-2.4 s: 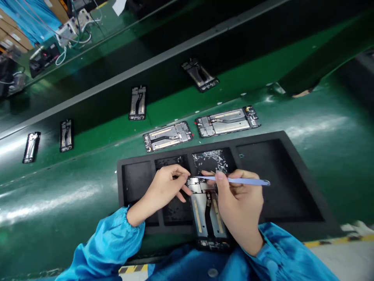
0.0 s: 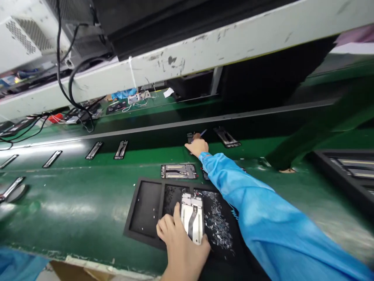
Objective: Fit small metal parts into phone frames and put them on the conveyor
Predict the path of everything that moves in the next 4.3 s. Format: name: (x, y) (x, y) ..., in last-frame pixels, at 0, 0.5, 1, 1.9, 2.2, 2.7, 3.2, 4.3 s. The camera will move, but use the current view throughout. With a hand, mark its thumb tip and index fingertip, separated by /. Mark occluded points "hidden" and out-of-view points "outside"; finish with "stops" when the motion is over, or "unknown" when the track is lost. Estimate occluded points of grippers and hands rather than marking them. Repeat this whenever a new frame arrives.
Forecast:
phone frame with black ribbon cable: (214, 169) (199, 139) stops
blue-purple tweezers: (245, 192) (232, 191) (220, 187) (223, 186) (221, 184) (201, 182) (200, 185) (215, 186)
left hand: (198, 236)/(176, 205) (196, 206)/(194, 194) (196, 203)/(194, 195) (196, 202)/(194, 194) (193, 202)/(192, 192) (182, 195)/(190, 197) (185, 195)/(193, 198) (198, 203)/(197, 194)

